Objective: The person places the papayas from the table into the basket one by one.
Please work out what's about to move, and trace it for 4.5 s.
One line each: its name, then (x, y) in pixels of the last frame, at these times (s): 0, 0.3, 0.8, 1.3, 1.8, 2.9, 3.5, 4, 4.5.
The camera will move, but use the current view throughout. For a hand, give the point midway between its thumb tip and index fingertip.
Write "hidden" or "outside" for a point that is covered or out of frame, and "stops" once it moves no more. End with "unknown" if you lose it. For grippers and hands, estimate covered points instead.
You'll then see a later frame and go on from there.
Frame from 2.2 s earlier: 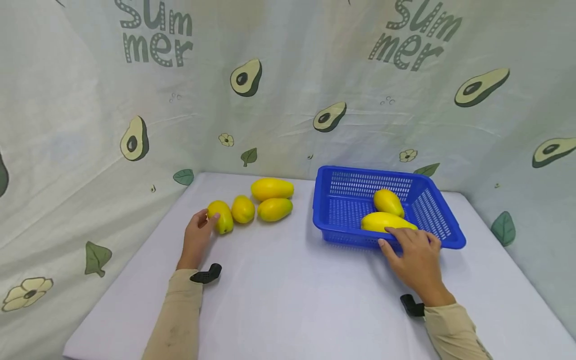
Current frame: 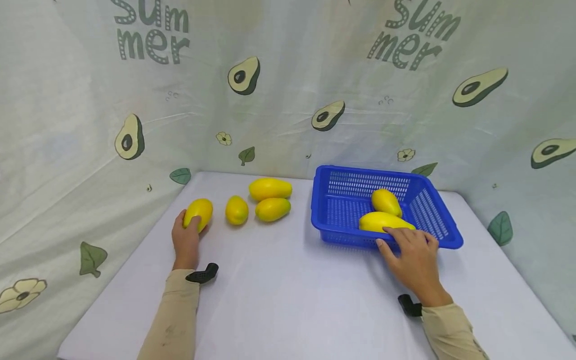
yellow papaya: (198, 215) (199, 216) (199, 214) (202, 214) (203, 209) (216, 196) (227, 188) (234, 181) (243, 176)
left hand: (187, 212) (187, 213) (188, 209) (192, 211) (192, 205) (209, 192) (221, 185) (230, 177) (239, 173)

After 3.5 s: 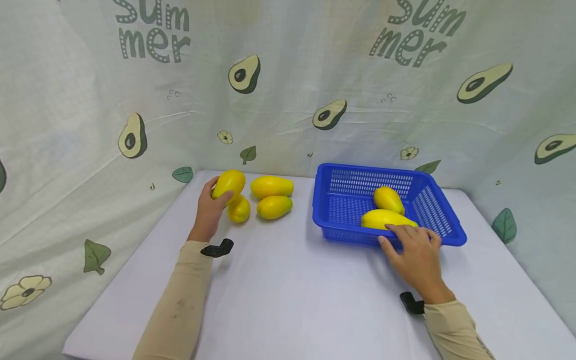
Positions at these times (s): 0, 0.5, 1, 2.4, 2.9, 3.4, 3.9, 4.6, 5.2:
yellow papaya: (229, 187) (236, 180) (245, 175) (290, 169) (303, 170) (316, 173) (330, 177) (350, 186) (358, 191)
left hand: (223, 184) (231, 176) (241, 172) (290, 166) (303, 169) (318, 170) (333, 174) (351, 184) (362, 188)

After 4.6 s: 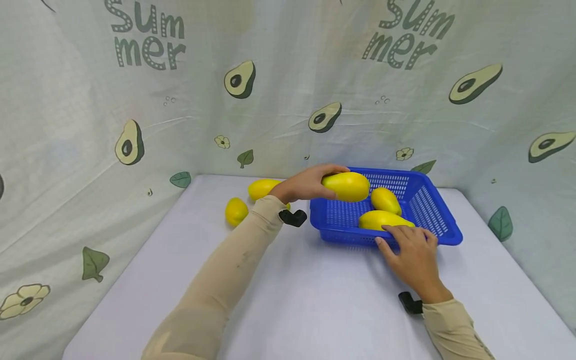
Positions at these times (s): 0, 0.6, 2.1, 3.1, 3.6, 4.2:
yellow papaya: (347, 187) (355, 192) (340, 223) stops
left hand: (347, 185) (359, 188) (354, 184) (340, 187) (326, 194) (312, 209)

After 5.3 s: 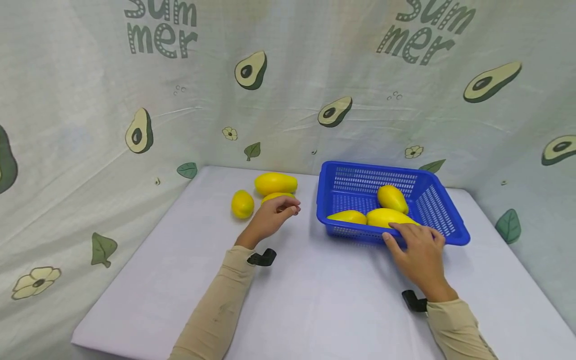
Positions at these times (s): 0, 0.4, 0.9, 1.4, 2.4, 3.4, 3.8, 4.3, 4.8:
left hand: (299, 208) (280, 201) (260, 192) (231, 190) (237, 195) (241, 199) (243, 200) (239, 200) (238, 200)

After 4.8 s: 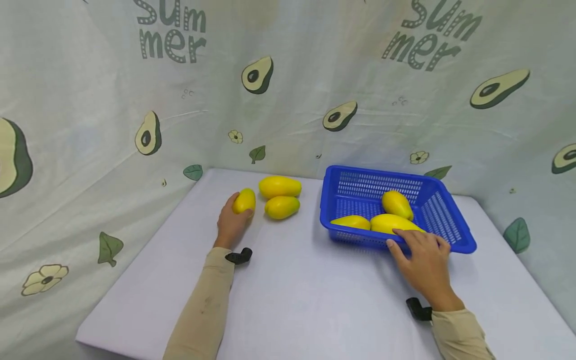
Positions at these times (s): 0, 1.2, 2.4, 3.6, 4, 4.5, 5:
yellow papaya with green tip: (245, 203) (246, 200) (257, 194) (280, 185) (292, 183) (307, 179) (316, 170)
left hand: (243, 202) (244, 197) (256, 189) (279, 179) (294, 177) (309, 174) (319, 165)

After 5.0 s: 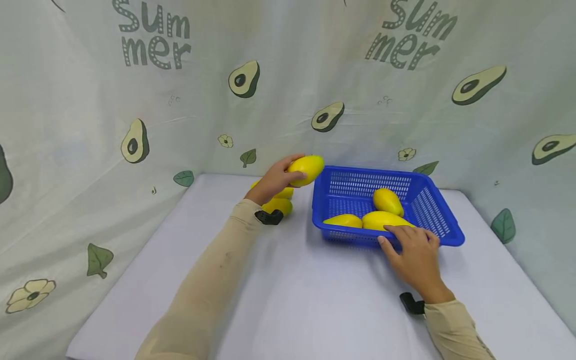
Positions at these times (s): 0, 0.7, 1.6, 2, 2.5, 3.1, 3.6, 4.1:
yellow papaya with green tip: (306, 171) (323, 165) (340, 166) (350, 169) (359, 170) (360, 174) (360, 180) (365, 178)
left hand: (309, 165) (326, 158) (346, 160) (358, 166) (367, 167) (368, 169) (371, 176) (374, 174)

